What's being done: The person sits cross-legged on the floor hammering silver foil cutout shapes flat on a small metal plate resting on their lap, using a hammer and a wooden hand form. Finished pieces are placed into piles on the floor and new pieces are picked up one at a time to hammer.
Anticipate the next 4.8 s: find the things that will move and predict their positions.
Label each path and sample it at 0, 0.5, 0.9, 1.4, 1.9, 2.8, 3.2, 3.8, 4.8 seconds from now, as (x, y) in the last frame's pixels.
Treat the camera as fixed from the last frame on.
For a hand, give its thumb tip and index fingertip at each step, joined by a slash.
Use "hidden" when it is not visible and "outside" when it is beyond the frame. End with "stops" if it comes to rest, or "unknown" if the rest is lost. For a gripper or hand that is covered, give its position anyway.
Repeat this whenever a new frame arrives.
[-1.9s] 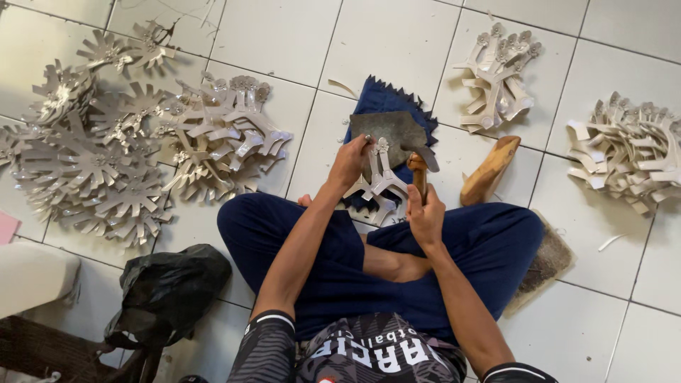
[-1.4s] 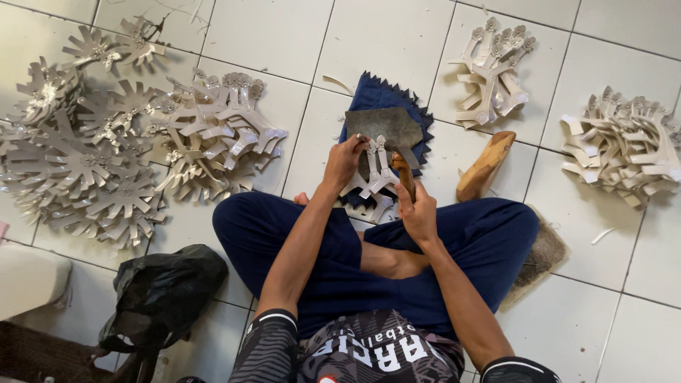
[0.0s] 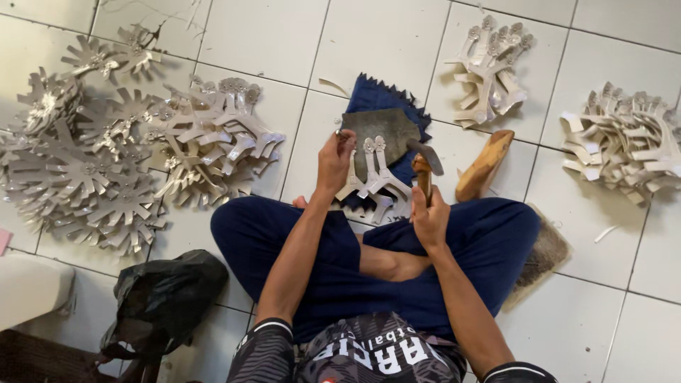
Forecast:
wooden-handled hammer: (424, 172) (420, 171) (464, 176) (423, 156) (427, 143) stops
small metal punch: (339, 134) (374, 139) (381, 144) (371, 131) (356, 138) (330, 152) (336, 157) hidden hidden
bunch of silver Y-shaped cutouts: (375, 178) (381, 179) (382, 180) (379, 176) (375, 176) (489, 52) (490, 72) stops
bunch of silver Y-shaped cutouts: hidden hidden hidden hidden hidden hidden hidden (235, 121) (230, 102)
left hand: (352, 141)/(352, 136) (375, 143)/(378, 140) (374, 149)/(383, 140) (376, 138)/(377, 134) (342, 174)/(332, 177) (342, 152)/(345, 163) (342, 164)/(335, 167) (218, 130)/(211, 127) (233, 128)/(225, 125)
right hand: (416, 187)/(415, 200) (413, 188)/(412, 202) (447, 200)/(439, 200) (416, 172)/(425, 176) (414, 162)/(433, 147) (475, 97)/(514, 70) (387, 159)/(401, 142) (249, 130)/(259, 106) (236, 129)/(243, 117)

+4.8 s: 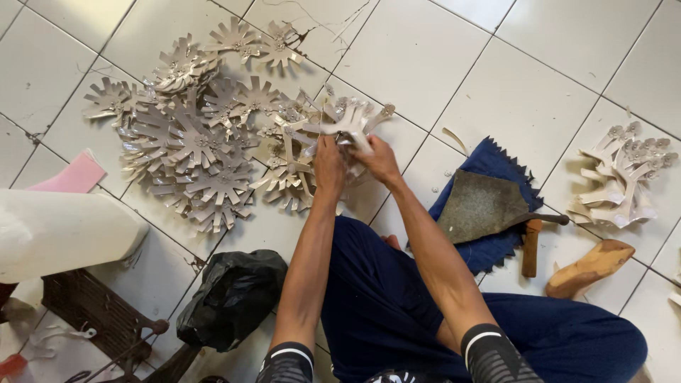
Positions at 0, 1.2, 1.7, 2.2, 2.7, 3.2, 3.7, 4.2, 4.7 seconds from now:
wooden-handled hammer: (531, 236) (531, 236) (531, 236) (526, 229) (546, 243) (516, 244) (480, 243) (525, 254) (554, 256)
small metal punch: hidden hidden (436, 217) (452, 192) (444, 197) (446, 201) (448, 203) (463, 194) (464, 202)
bunch of silver Y-shaped cutouts: (351, 123) (469, 227) (465, 232) (470, 239) (470, 239) (464, 237) (466, 235) (471, 241) (468, 241)
left hand: (340, 146)/(334, 141) (441, 234)/(433, 228) (443, 220)/(429, 223) (452, 202)/(456, 195) (444, 202)/(449, 198) (443, 208)/(450, 202) (446, 208)/(449, 199) (465, 203)/(466, 199) (460, 208)/(464, 200)
right hand: (346, 150)/(353, 140) (480, 250)/(487, 237) (474, 250)/(485, 233) (510, 244)/(534, 235) (528, 251)/(525, 256) (503, 256)/(499, 249) (475, 259)/(479, 258) (509, 265)/(508, 282) (536, 276)/(530, 279)

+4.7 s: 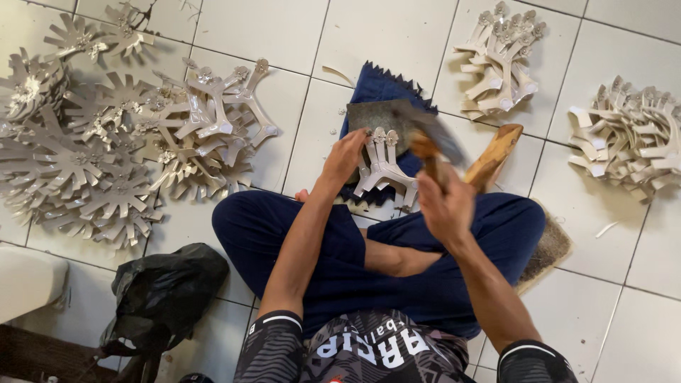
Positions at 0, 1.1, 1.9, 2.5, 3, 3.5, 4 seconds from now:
wooden-handled hammer: (428, 151) (427, 159) (435, 162) (445, 163) (417, 164) (434, 136) (436, 141)
small metal punch: (367, 132) (378, 130) (373, 119) (388, 134) (390, 134) (342, 158) (352, 158)
bunch of silver Y-shaped cutouts: (382, 167) (384, 168) (382, 169) (385, 171) (383, 167) (377, 163) (387, 152)
left hand: (365, 138)/(367, 130) (375, 137)/(377, 132) (375, 131)/(377, 126) (385, 139)/(389, 131) (387, 142)/(393, 134) (352, 160)/(339, 167) (366, 173)/(361, 168)
right hand: (421, 176)/(424, 181) (419, 175)/(423, 188) (426, 179)/(426, 187) (436, 185)/(437, 192) (413, 181)/(420, 184) (428, 154)/(445, 141) (395, 185)/(402, 168)

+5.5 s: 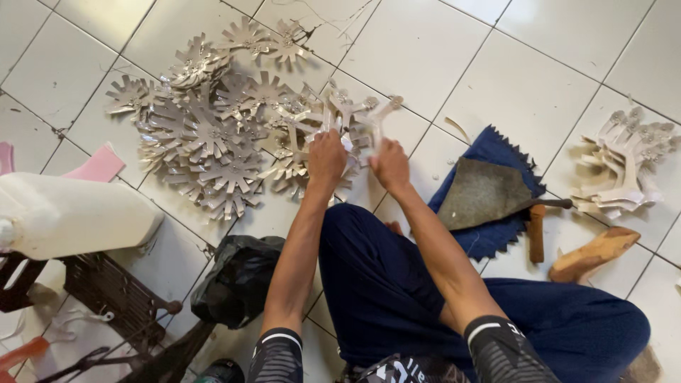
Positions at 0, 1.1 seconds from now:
left hand: (339, 141)/(336, 138) (321, 136)/(316, 131)
right hand: (365, 153)/(382, 133) (378, 145)/(374, 150)

